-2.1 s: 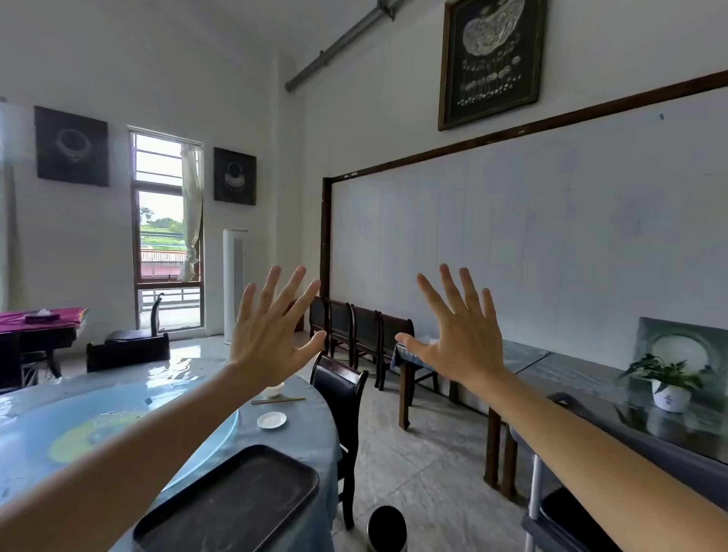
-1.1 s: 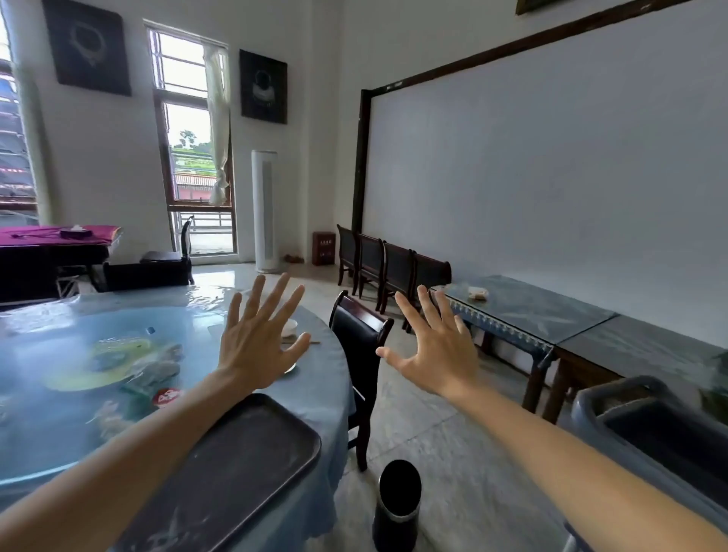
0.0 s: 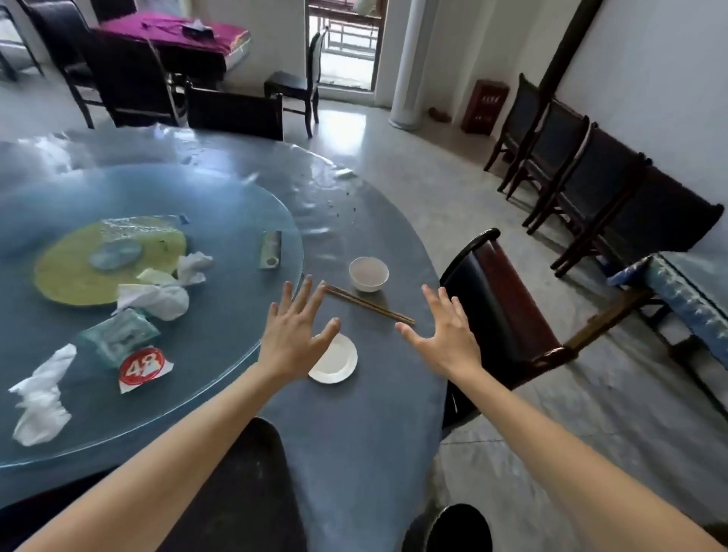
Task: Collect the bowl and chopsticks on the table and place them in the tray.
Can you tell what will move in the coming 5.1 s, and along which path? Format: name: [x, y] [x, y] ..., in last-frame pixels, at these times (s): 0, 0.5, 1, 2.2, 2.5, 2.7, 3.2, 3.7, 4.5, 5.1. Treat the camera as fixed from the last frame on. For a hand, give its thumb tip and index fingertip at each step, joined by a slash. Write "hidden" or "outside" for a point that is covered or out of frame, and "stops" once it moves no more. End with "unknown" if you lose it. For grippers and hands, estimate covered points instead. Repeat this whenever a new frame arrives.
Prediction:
white bowl: [369, 274] [369, 274] [370, 275] [375, 293] [324, 345] [269, 441] outside hidden hidden hidden
pair of wooden chopsticks: [369, 305] [369, 305] [372, 305] [329, 343] [257, 466] outside hidden hidden hidden hidden
left hand: [338, 318]/[323, 280] [346, 298]/[352, 300] [355, 283]/[344, 295] [316, 305]/[323, 299] [224, 411]/[244, 402] outside unknown
right hand: [397, 324]/[425, 284] [392, 281]/[394, 282] [384, 278]/[384, 275] [394, 301]/[389, 293] [350, 355]/[340, 348] [301, 443]/[290, 430] outside unknown

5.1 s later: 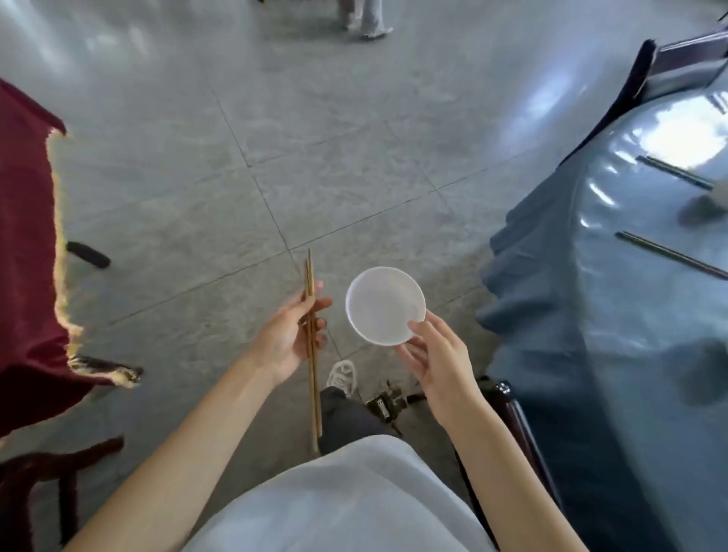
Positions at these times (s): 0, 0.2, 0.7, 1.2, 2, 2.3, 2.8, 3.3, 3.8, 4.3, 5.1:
white bowl: [386, 305] [432, 252] [572, 205] outside outside outside outside outside outside outside outside
pair of wooden chopsticks: [313, 348] [369, 260] [501, 193] [653, 209] [688, 257] [690, 260] [678, 249] outside [699, 168] [700, 174] [667, 170]
pair of wooden chopsticks: [673, 255] [673, 255] [673, 255] [673, 255] [673, 255] [714, 271] hidden hidden hidden hidden hidden
left hand: [317, 299]/[327, 286] [386, 221]/[394, 211] [529, 176]/[541, 174] [686, 216]/[697, 216] [699, 262]/[700, 261] [690, 260]/[692, 255] [693, 262]/[695, 260] outside [706, 169]/[701, 169] [700, 178]/[701, 173] [678, 178]/[681, 176]
right hand: [409, 325]/[408, 308] [453, 265]/[453, 257] [585, 220]/[587, 220] outside outside outside outside outside outside outside [727, 208]/outside

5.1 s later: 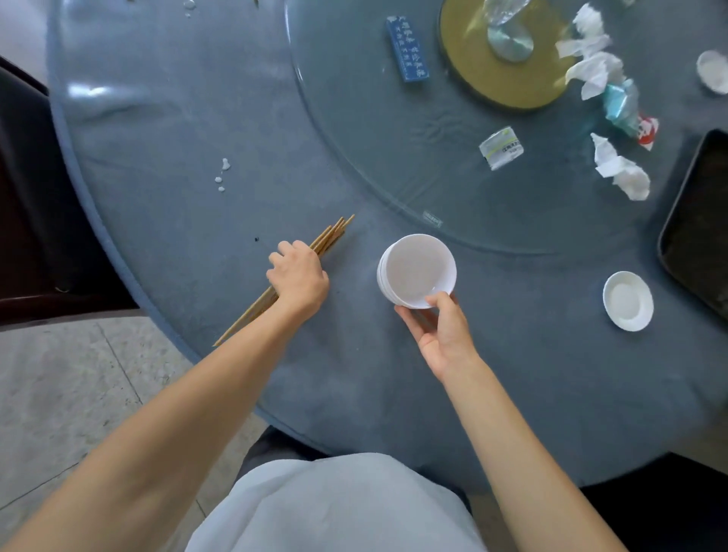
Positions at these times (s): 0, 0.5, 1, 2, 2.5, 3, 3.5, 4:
white bowl: [420, 271] [455, 362] outside outside outside outside outside outside
pair of wooden chopsticks: [287, 280] [296, 292] [407, 475] outside outside outside outside outside
left hand: [308, 273]/[298, 260] [295, 289]/[299, 276] [439, 458]/[438, 448] outside outside outside outside outside
right hand: [425, 303]/[425, 284] [450, 389]/[453, 369] outside outside outside outside outside outside

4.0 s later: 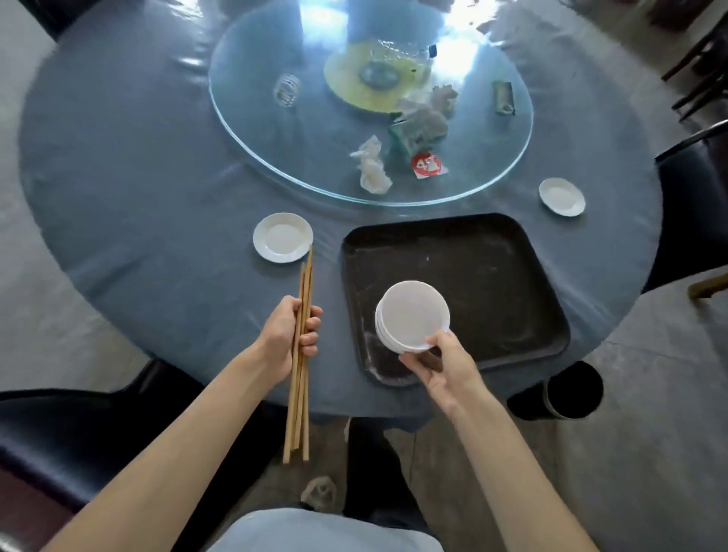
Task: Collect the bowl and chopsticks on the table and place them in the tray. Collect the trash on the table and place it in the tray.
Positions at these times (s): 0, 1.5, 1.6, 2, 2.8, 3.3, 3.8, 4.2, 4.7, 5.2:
white bowl: [414, 315] [382, 236] stops
pair of wooden chopsticks: [301, 355] [302, 238] [300, 244] [286, 233] [433, 225] [426, 281] [428, 297] [428, 296] [429, 306] [429, 306]
right hand: [425, 342]/[421, 324] [287, 261]/[289, 231] [284, 258]/[285, 226] [266, 240]/[288, 244] [418, 225]/[421, 227] [426, 282]/[424, 277] [431, 289]/[430, 271] [430, 288]/[427, 268] [438, 252]/[435, 241] [300, 209]/[306, 204]

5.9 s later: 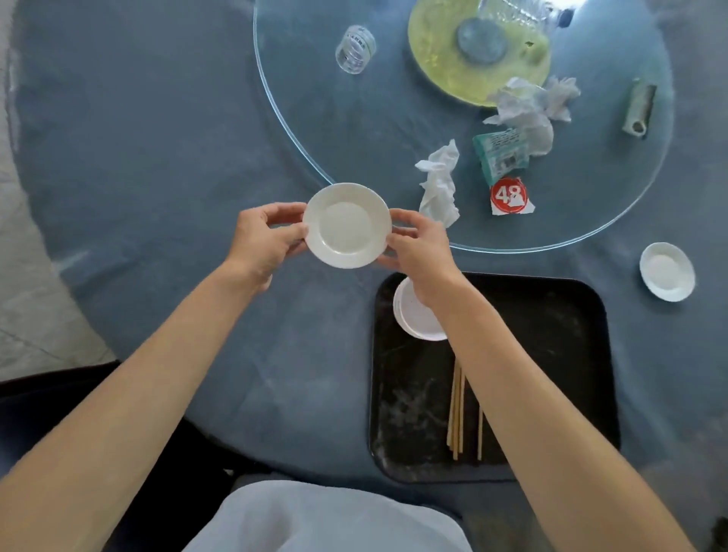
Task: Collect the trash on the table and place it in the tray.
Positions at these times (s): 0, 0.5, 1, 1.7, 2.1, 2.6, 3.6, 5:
small white saucer: [347, 225] [591, 241] [678, 273] [678, 271] [640, 286] [443, 392] [412, 401] [412, 401]
long crumpled white tissue: [439, 183] [439, 183] [439, 183] [439, 183] [439, 183] [439, 183] [439, 183] [519, 316]
teal plastic wrapper: [502, 154] [502, 154] [502, 154] [502, 154] [502, 154] [502, 154] [502, 154] [567, 324]
left hand: [305, 231]/[307, 215] [571, 242]/[566, 223] [675, 265]/[679, 255] [677, 272]/[675, 258] [639, 296]/[627, 277] [418, 413]/[424, 411] [387, 360]/[391, 367] [531, 328]/[527, 305]
right hand: [386, 243]/[380, 218] [632, 258]/[633, 239] [708, 281]/[706, 272] [706, 296]/[714, 278] [694, 303]/[688, 281] [485, 393]/[476, 374] [484, 360]/[470, 359] [581, 339]/[590, 309]

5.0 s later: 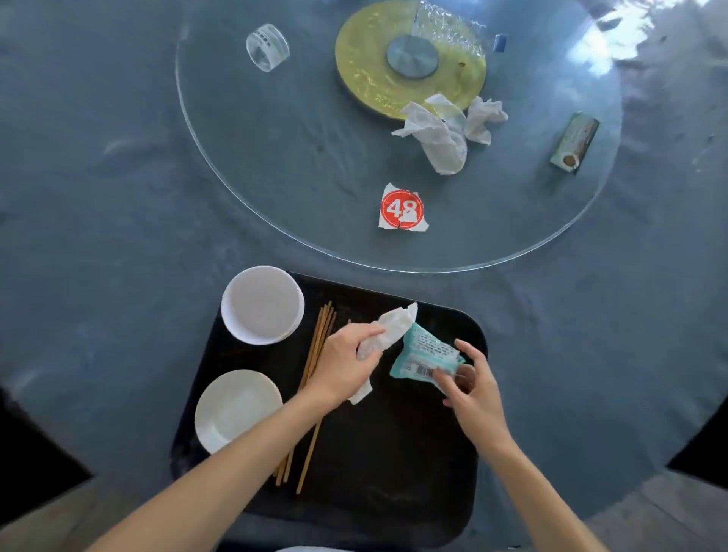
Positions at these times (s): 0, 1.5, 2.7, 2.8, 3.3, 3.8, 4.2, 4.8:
teal plastic wrapper: [427, 356] [415, 337] stops
small clear plastic cup: [267, 47] [297, 50] [389, 370] [380, 373] stops
large crumpled white tissue: [437, 139] [424, 138] [450, 367] stops
small crumpled white tissue: [485, 118] [485, 118] [485, 118] [485, 118] [485, 118] [486, 126] [456, 276] [421, 388]
thin white tissue scrap: [445, 108] [445, 108] [445, 108] [445, 108] [445, 108] [446, 128] [404, 269] [343, 374]
left hand: [379, 353]/[384, 327] [297, 49]/[289, 47] [391, 368]/[376, 360] [383, 322]/[366, 328] [462, 125]/[466, 106] [437, 150]/[434, 148] [387, 324]/[391, 300] [361, 444]/[375, 418]
right hand: [434, 374]/[452, 342] [430, 156]/[424, 145] [469, 352]/[478, 334] [483, 324]/[492, 308] [482, 141]/[482, 116] [474, 152]/[468, 145] [449, 320]/[443, 304] [410, 443]/[398, 408]

